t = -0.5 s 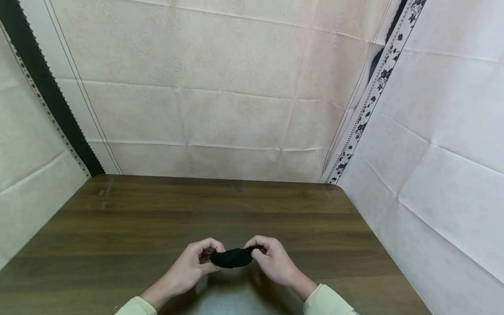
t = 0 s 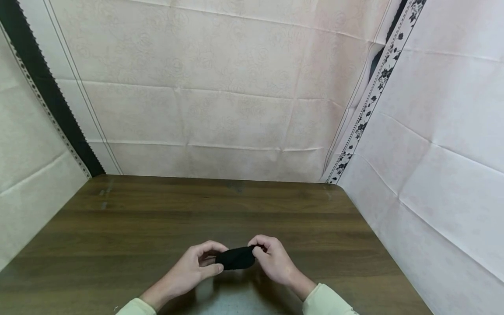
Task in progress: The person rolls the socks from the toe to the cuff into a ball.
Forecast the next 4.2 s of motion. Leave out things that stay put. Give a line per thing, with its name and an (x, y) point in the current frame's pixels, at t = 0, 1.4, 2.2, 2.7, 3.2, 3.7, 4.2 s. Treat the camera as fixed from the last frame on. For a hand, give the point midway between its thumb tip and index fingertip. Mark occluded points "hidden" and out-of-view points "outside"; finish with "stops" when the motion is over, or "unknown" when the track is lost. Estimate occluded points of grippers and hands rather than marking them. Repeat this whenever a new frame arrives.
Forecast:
black socks: (235, 258) (233, 258) (229, 263) (228, 270) (228, 271) stops
left hand: (225, 258) (217, 250) (217, 257) (217, 264) (221, 261) (222, 262) (222, 268)
right hand: (249, 251) (246, 250) (243, 252) (243, 261) (240, 260) stops

